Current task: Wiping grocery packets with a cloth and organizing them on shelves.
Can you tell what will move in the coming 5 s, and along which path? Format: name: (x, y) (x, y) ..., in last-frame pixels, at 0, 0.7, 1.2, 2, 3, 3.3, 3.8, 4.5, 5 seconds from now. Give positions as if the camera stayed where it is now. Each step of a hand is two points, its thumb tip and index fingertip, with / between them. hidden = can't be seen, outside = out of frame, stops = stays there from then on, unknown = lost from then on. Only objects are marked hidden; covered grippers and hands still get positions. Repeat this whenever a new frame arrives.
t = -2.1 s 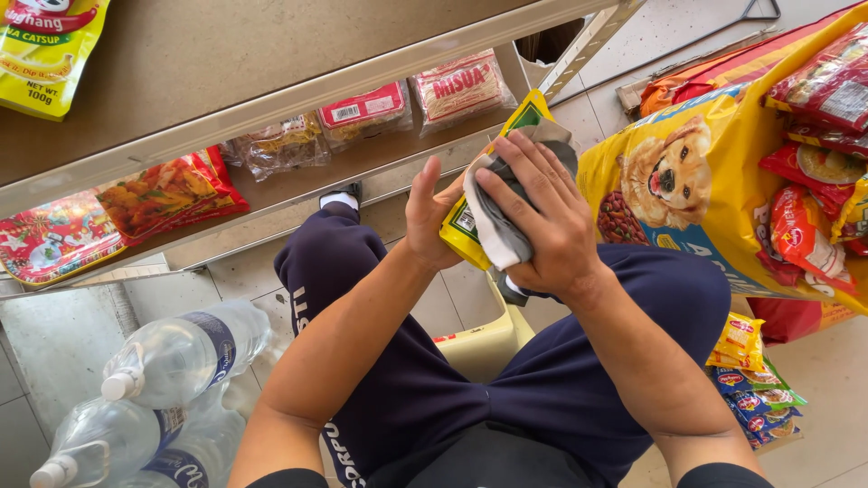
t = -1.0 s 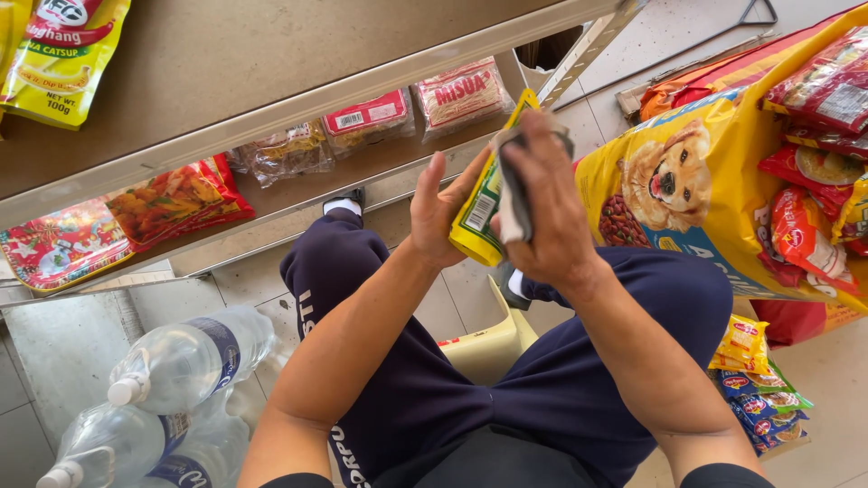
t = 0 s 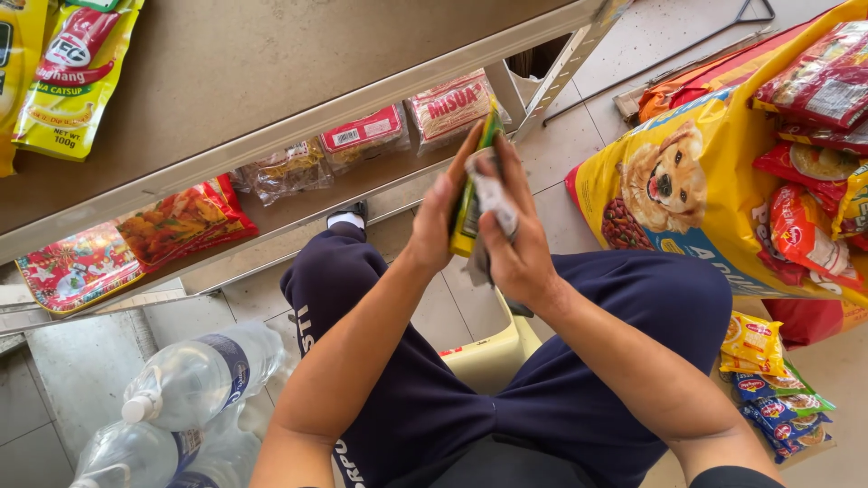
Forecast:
green and yellow Datu Puti vinegar pouch: (475, 183) (510, 187) (524, 176) (509, 168) (492, 162) (498, 161) (481, 151) (490, 176) (486, 219)
grey and white wiping cloth: (491, 203) (545, 233) (579, 193) (558, 185) (554, 179) (562, 186) (600, 169) (520, 160) (516, 171)
left hand: (436, 174)/(488, 136) (461, 172)/(478, 128) (466, 162)/(499, 162) (478, 173)/(478, 148) (400, 151)/(469, 132) (397, 155)/(469, 132) (391, 151)/(452, 122) (437, 162)/(484, 140) (449, 172)/(507, 158)
right hand: (489, 217)/(466, 182) (526, 176)/(531, 165) (554, 147)/(567, 153) (515, 174)/(527, 157) (550, 162)/(547, 153) (585, 157)/(575, 148) (636, 164)/(642, 147) (492, 195)/(488, 140) (485, 203)/(496, 139)

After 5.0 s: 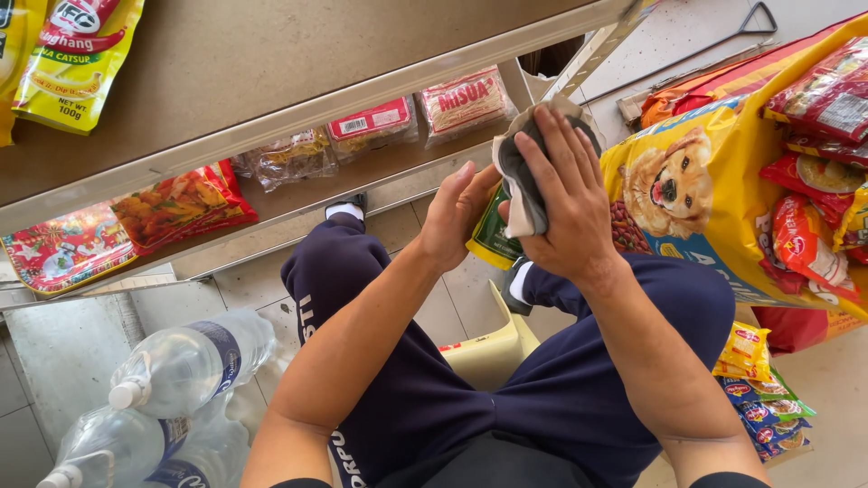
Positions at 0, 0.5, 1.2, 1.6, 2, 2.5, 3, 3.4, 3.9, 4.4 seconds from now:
green and yellow Datu Puti vinegar pouch: (496, 217) (504, 205) (487, 260) (501, 210) (491, 256) (483, 198) (491, 201) (488, 203) (472, 159) (472, 156)
grey and white wiping cloth: (534, 169) (542, 203) (519, 203) (529, 177) (513, 189) (513, 188) (530, 188) (525, 187) (502, 206) (494, 225)
left hand: (461, 167)/(521, 155) (469, 181)/(517, 150) (470, 184)/(520, 176) (471, 179)/(517, 157) (463, 192)/(508, 173) (444, 187)/(493, 152) (457, 205)/(495, 149) (459, 214)/(499, 164) (435, 161)/(483, 139) (417, 141)/(469, 120)
right hand: (500, 201)/(515, 136) (504, 235)/(509, 183) (479, 247)/(481, 180) (496, 203)/(525, 134) (470, 232)/(476, 162) (487, 233)/(488, 162) (509, 233)/(509, 159) (494, 226)/(509, 153) (479, 249)/(476, 176) (482, 237)/(470, 186)

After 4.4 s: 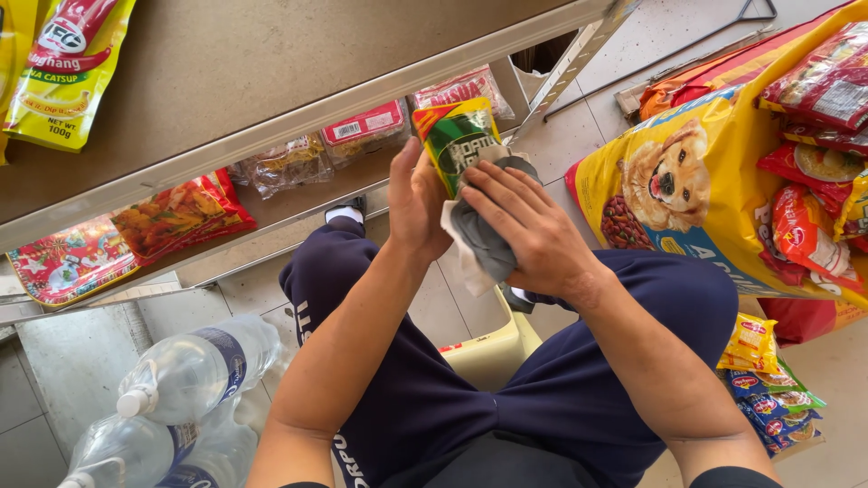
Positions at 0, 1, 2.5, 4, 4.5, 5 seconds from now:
green and yellow Datu Puti vinegar pouch: (462, 156) (504, 188) (498, 185) (491, 201) (493, 166) (489, 183)
grey and white wiping cloth: (486, 224) (510, 201) (512, 200) (506, 205) (491, 240) (523, 187)
left hand: (406, 143)/(458, 120) (455, 166)/(518, 167) (435, 161)/(505, 151) (446, 186)/(507, 179) (409, 164)/(483, 145) (405, 159)/(494, 152)
right hand: (474, 236)/(460, 186) (488, 232)/(485, 178) (490, 235)/(497, 176) (478, 237)/(481, 168) (468, 274)/(461, 207) (498, 235)/(505, 150)

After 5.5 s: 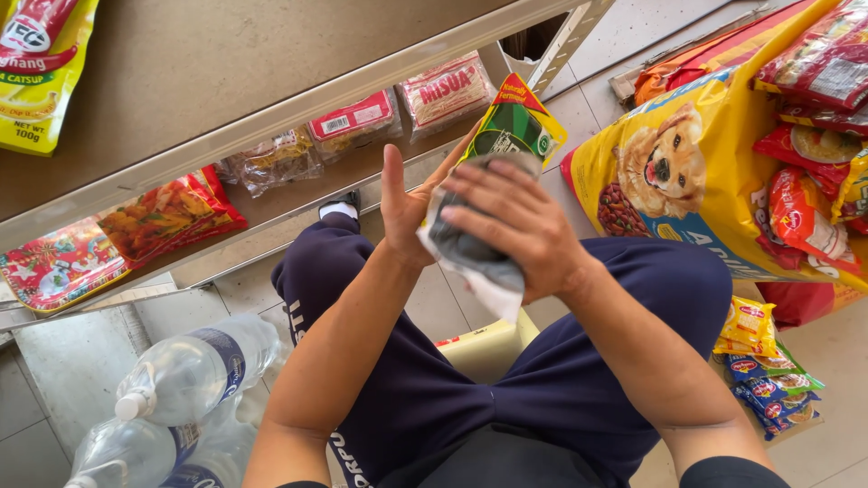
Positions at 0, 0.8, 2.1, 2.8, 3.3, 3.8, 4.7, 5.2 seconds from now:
green and yellow Datu Puti vinegar pouch: (505, 142) (482, 182) (503, 143) (483, 170) (496, 136) (483, 134) (466, 132) (454, 134)
grey and white wiping cloth: (477, 237) (508, 184) (491, 229) (527, 164) (476, 234) (466, 241) (472, 231) (474, 248)
left hand: (382, 153)/(478, 134) (396, 157)/(485, 146) (394, 153)/(492, 144) (383, 153)/(486, 148) (375, 160)/(480, 139) (364, 146)/(466, 142) (414, 172)/(435, 148) (400, 184)/(415, 144)
right hand: (460, 284)/(441, 210) (482, 221)/(480, 154) (472, 271)/(454, 189) (496, 197)/(508, 130) (458, 266)/(441, 206) (449, 285)/(433, 214) (457, 273)/(444, 209) (457, 271)/(451, 212)

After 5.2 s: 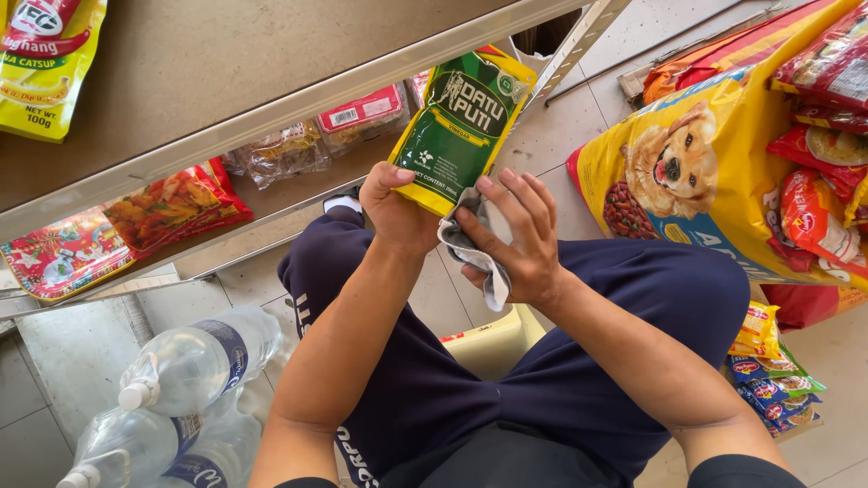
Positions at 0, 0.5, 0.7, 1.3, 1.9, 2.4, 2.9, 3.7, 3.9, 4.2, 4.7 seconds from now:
green and yellow Datu Puti vinegar pouch: (461, 130) (465, 133) (467, 133) (463, 136) (474, 140) (484, 142) (487, 144) (499, 157) (507, 160) (500, 155) (522, 154)
grey and white wiping cloth: (479, 244) (485, 245) (480, 245) (558, 192) (516, 189) (507, 212) (508, 214) (559, 184) (568, 182) (546, 209) (553, 177)
left hand: (406, 179)/(421, 140) (410, 180)/(426, 142) (414, 184)/(428, 147) (411, 178)/(430, 136) (422, 189)/(448, 144) (433, 199)/(457, 151) (443, 209)/(468, 139) (460, 222)/(493, 113) (463, 227)/(498, 118) (463, 225)/(498, 113) (510, 233)/(524, 124)
right hand: (462, 267)/(456, 208) (468, 256)/(466, 210) (459, 253)/(460, 212) (539, 204)/(548, 175) (499, 190)/(500, 168) (497, 211)/(497, 188) (499, 218)/(495, 181) (547, 170)/(555, 154) (553, 164)/(557, 160) (531, 185)/(527, 155) (532, 186)/(512, 175)

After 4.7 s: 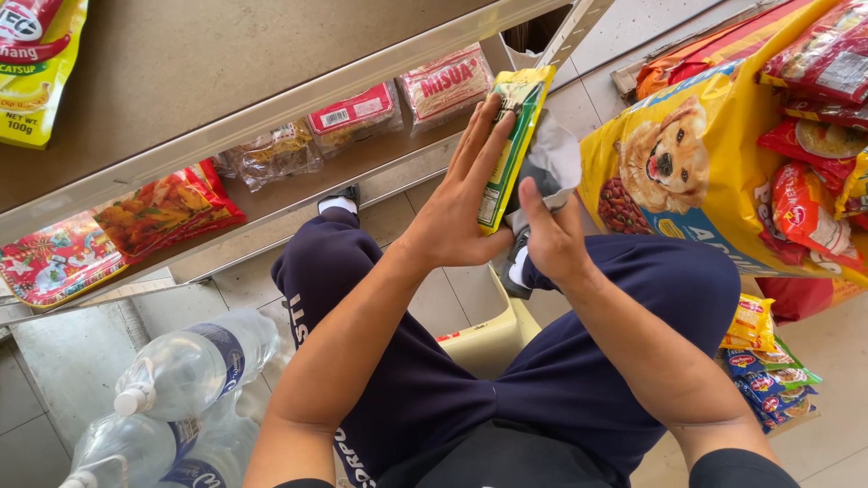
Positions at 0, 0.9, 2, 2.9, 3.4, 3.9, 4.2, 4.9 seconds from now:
green and yellow Datu Puti vinegar pouch: (514, 146) (524, 160) (510, 149) (519, 152) (506, 161) (479, 175) (513, 195) outside
grey and white wiping cloth: (545, 169) (585, 163) (538, 203) (535, 172) (555, 157) (561, 137) (603, 116) (635, 124)
left hand: (503, 227)/(514, 116) (464, 139)/(510, 145) (442, 142)/(493, 126) (512, 216)/(510, 135) (508, 193)/(502, 149) (485, 208)/(479, 182) (512, 241)/(506, 202) outside
right hand: (525, 178)/(504, 168) (552, 151)/(553, 141) (521, 225)/(517, 200) (501, 198)/(531, 138) (518, 155)/(522, 132) (509, 133)/(524, 112) (621, 76)/(622, 67) (691, 78)/(671, 78)

